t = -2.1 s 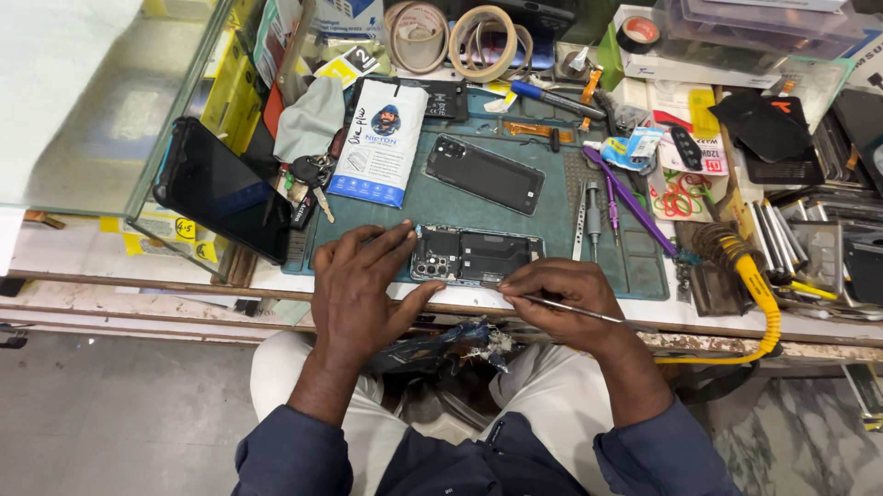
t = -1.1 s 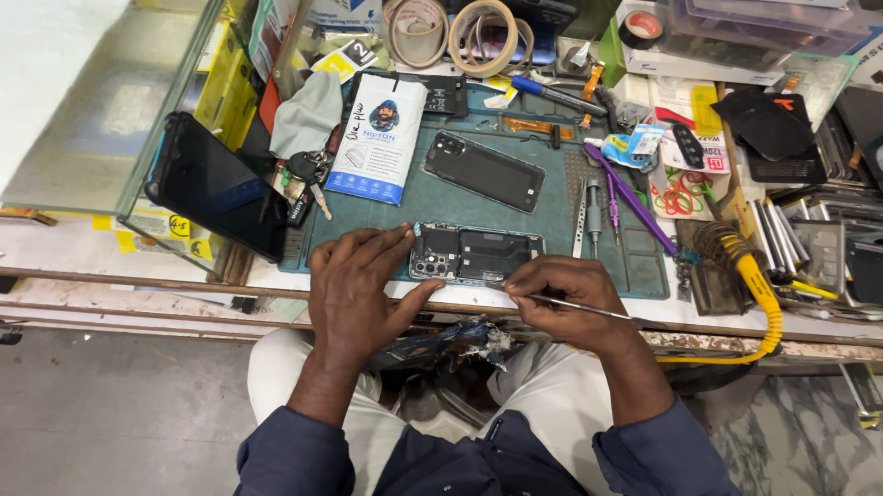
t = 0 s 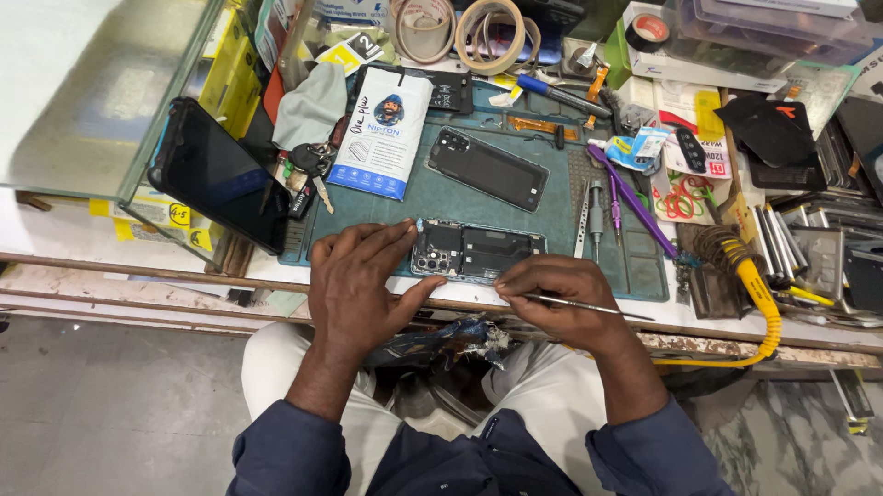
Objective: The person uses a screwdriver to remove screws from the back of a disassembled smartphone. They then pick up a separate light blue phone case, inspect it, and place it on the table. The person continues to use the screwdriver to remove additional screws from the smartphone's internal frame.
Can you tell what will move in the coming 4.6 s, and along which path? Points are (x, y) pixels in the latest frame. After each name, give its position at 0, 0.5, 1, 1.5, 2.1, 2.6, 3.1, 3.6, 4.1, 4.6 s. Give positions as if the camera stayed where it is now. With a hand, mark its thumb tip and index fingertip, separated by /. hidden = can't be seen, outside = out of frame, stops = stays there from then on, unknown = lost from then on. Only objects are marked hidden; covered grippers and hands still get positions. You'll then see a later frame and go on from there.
thin metal pry tool: (573, 303) (568, 304) (570, 306) (577, 307) (561, 301) (557, 300) (555, 296) (561, 294) (555, 293) (550, 293)
right hand: (514, 304)/(510, 293) (508, 298)/(501, 288) (508, 297)/(506, 287) (517, 295)/(520, 288) (503, 299)/(499, 287) (496, 298)/(496, 288) (491, 296)/(489, 283) stops

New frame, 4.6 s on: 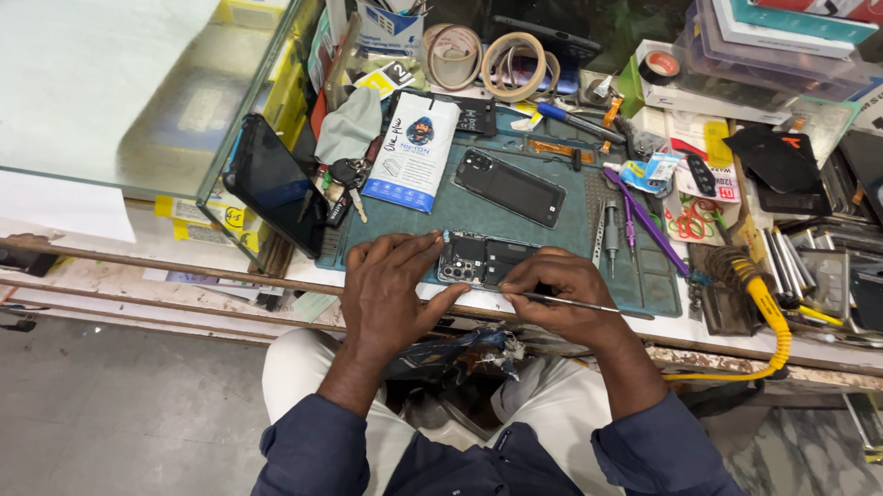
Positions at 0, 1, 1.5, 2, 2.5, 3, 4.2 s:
thin metal pry tool: (571, 303) (589, 297) (583, 305) (584, 312) (586, 309) (576, 312) (558, 294)
left hand: (465, 288)/(438, 245) (474, 288)/(473, 229) (473, 302)/(466, 284) (479, 320)/(463, 321) (452, 287)/(448, 247) (452, 277)/(442, 240) (455, 290)/(442, 247)
right hand: (513, 302)/(519, 294) (536, 291)/(546, 287) (531, 302)/(535, 298) (522, 324)/(526, 316) (524, 309)/(526, 302) (517, 304)/(514, 296) (501, 299)/(497, 288)

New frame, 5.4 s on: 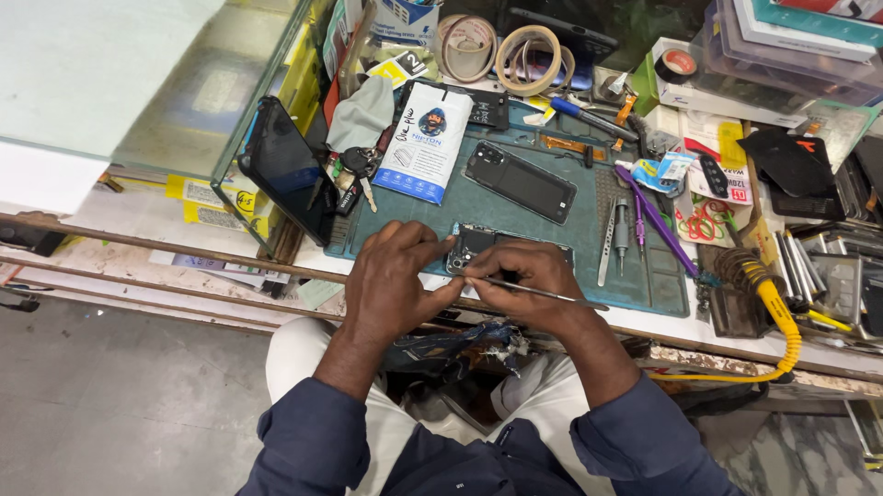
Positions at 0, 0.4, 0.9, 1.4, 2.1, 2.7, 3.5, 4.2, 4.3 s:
thin metal pry tool: (531, 291) (535, 285) (527, 302) (527, 308) (524, 309) (527, 307) (523, 313) stops

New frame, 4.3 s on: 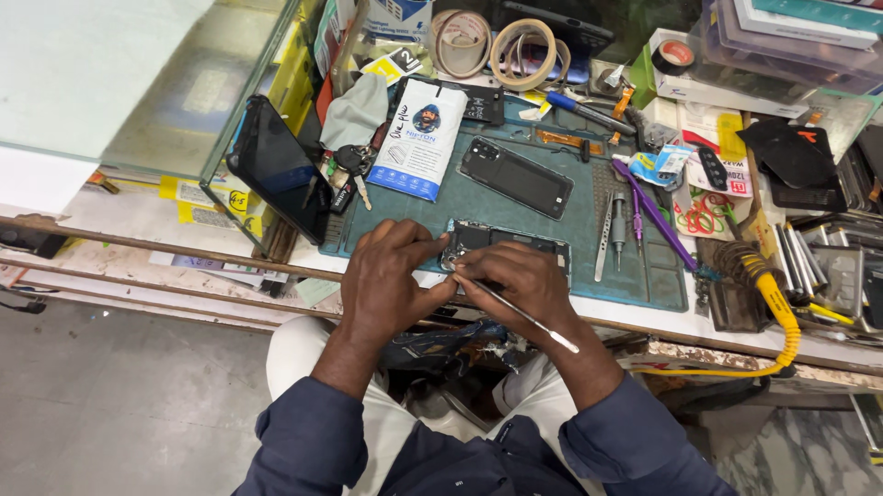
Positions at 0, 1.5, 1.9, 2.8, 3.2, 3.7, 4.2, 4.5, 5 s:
thin metal pry tool: (513, 309) (533, 301) (531, 305) (527, 304) stops
left hand: (448, 282)/(444, 240) (441, 262)/(428, 263) (430, 260)/(425, 263) (431, 269)/(429, 263) stops
right hand: (459, 284)/(464, 273) (479, 273)/(481, 264) (473, 291)/(473, 280) stops

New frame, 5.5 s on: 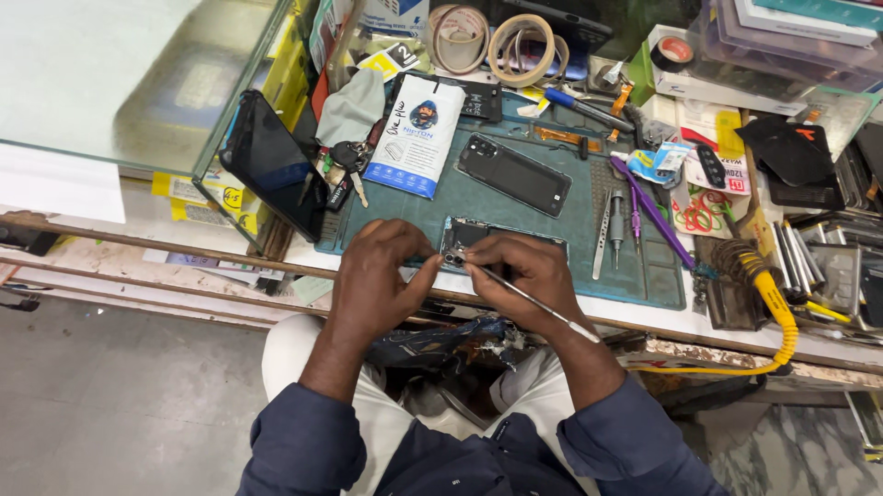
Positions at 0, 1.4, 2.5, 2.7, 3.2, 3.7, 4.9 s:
thin metal pry tool: (527, 296) (522, 299) (561, 282) (580, 291) (604, 322) (609, 326) (558, 334)
opened smartphone with exposed internals: (504, 251) (504, 251) (504, 251) (504, 251) (504, 251) (504, 251) (523, 253)
left hand: (435, 259)/(425, 257) (424, 260)/(430, 253) (423, 256)/(429, 252) (428, 255)/(427, 252) (450, 256)/(432, 255) (439, 246)/(432, 251) (479, 302)/(466, 215)
right hand: (470, 272)/(475, 262) (467, 286)/(466, 277) (500, 255)/(508, 250) (529, 255)/(535, 249) (557, 288)/(559, 281) (559, 289)/(560, 282) (498, 301)/(501, 290)

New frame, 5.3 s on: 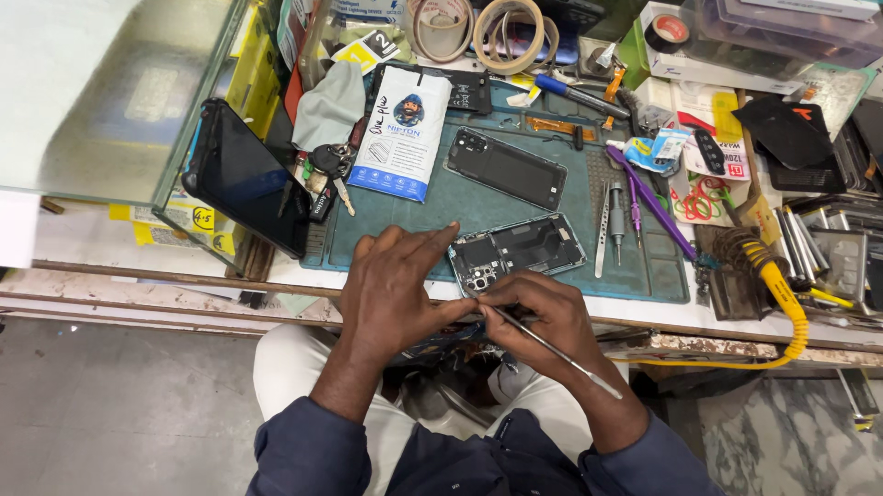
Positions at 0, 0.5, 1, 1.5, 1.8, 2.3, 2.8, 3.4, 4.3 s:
thin metal pry tool: (548, 346) (541, 355) (554, 341) (545, 343) (546, 339) (540, 346) (546, 329) (553, 335) (577, 401)
left hand: (474, 312)/(455, 225) (472, 309)/(454, 229) (473, 312)/(454, 228) (473, 312)/(455, 229) (476, 314)/(454, 230) (473, 314)/(455, 231) (473, 308)/(455, 236) (462, 276)/(459, 275) (494, 360)/(488, 348)
right hand: (485, 313)/(485, 300) (480, 315)/(484, 302) (490, 308)/(494, 302) (485, 313)/(482, 302) (484, 308)/(484, 299) (481, 310)/(483, 300) (491, 299)/(489, 289) (495, 300)/(493, 291) (513, 380)/(518, 368)

